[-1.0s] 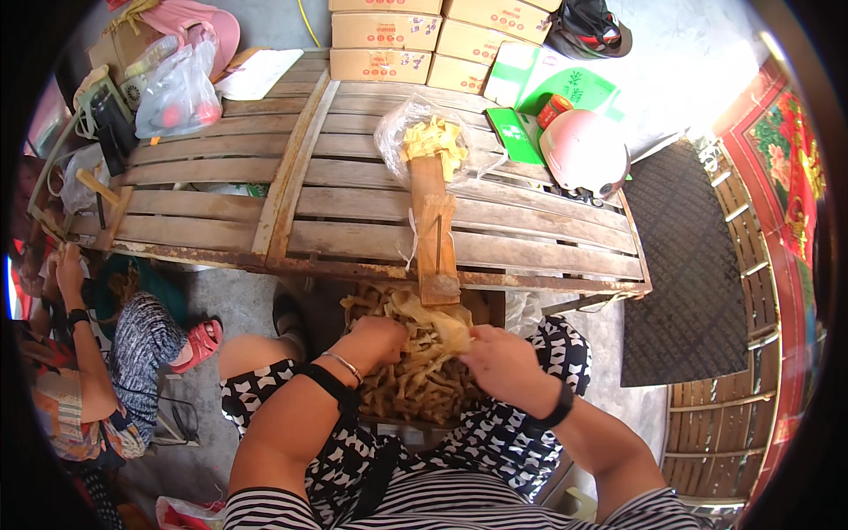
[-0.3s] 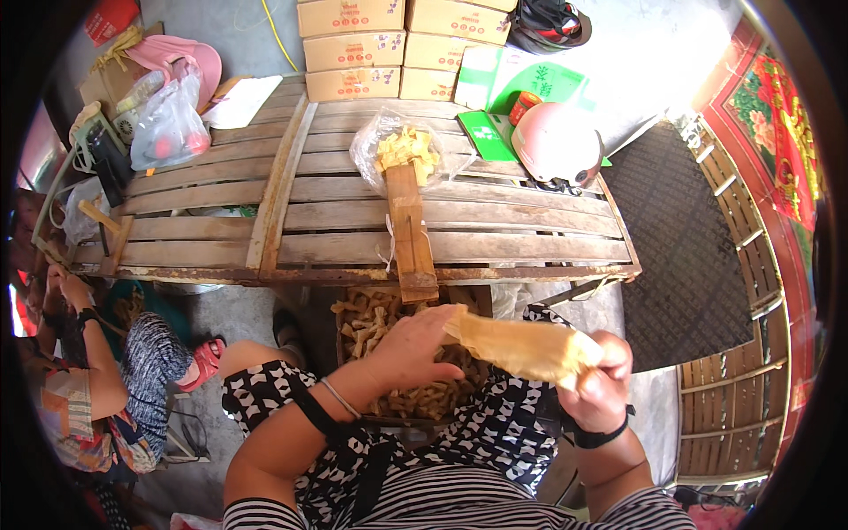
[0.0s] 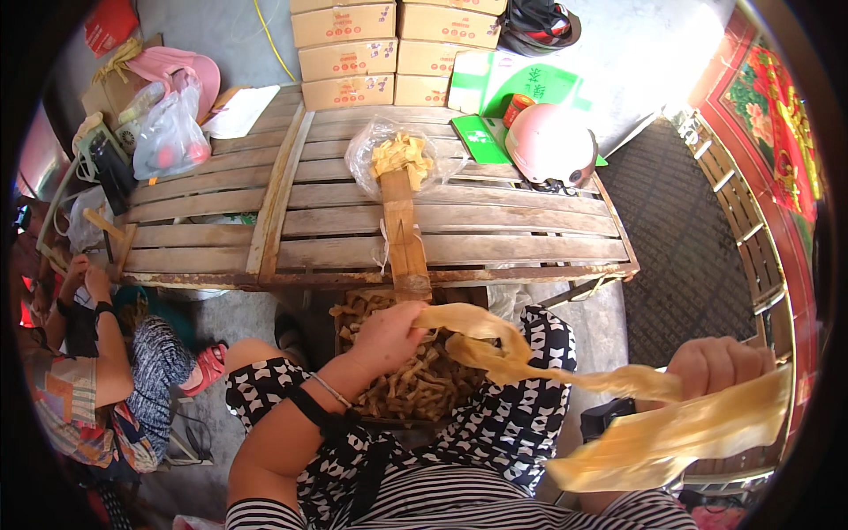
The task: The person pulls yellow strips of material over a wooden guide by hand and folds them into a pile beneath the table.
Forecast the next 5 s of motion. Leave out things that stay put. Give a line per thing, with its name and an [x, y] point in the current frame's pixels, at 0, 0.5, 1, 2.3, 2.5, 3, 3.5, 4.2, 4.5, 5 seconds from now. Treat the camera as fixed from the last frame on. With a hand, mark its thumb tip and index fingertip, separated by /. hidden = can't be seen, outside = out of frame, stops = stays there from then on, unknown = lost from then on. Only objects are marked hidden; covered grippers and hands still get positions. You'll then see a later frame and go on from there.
long yellow strip of tofu skin: [583, 380] [497, 362] hidden [421, 352] [404, 315] [415, 310] [395, 304] [423, 269] [419, 357] [425, 324]
left hand: [433, 331]/[437, 312] [466, 375]/[490, 339] [421, 309]/[426, 295] [441, 354]/[439, 323] [425, 315]/[419, 297] [412, 323]/[417, 314] [399, 299]/[404, 296] [387, 274]/[381, 274] [425, 336]/[431, 334] [419, 326]/[426, 313]
right hand: [753, 386]/[738, 400] [539, 367]/[547, 364] [429, 298]/[420, 280] [406, 352]/[395, 359] [420, 305]/[414, 315] [418, 323]/[425, 337] [423, 306]/[420, 341] [439, 272]/[445, 264] [428, 306]/[419, 299] [421, 320]/[409, 328]

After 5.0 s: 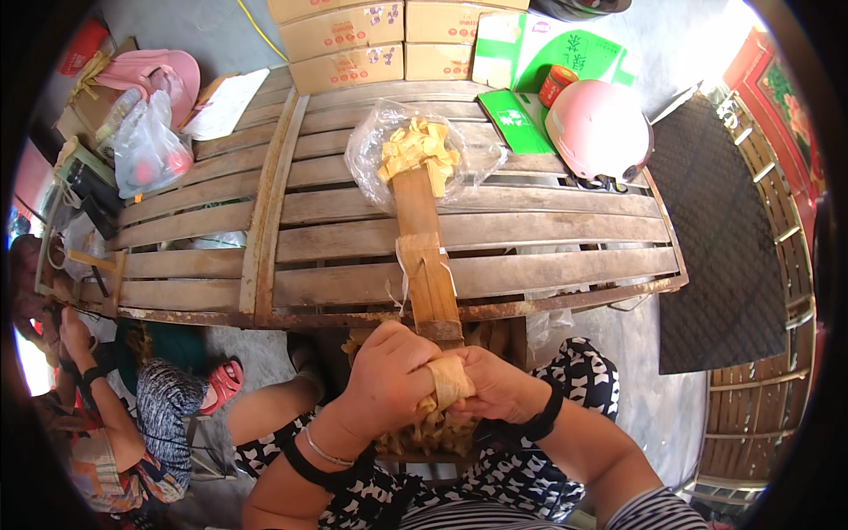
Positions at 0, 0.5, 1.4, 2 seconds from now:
long yellow strip of tofu skin: [449, 380] [432, 358] [432, 335] [400, 351]
left hand: [443, 380]/[451, 368] [430, 369]/[432, 356] [421, 333]/[418, 329] [436, 343]/[441, 342]
right hand: [445, 378]/[431, 385] [441, 372]/[442, 368] [458, 336]/[464, 345] [442, 368]/[450, 365]

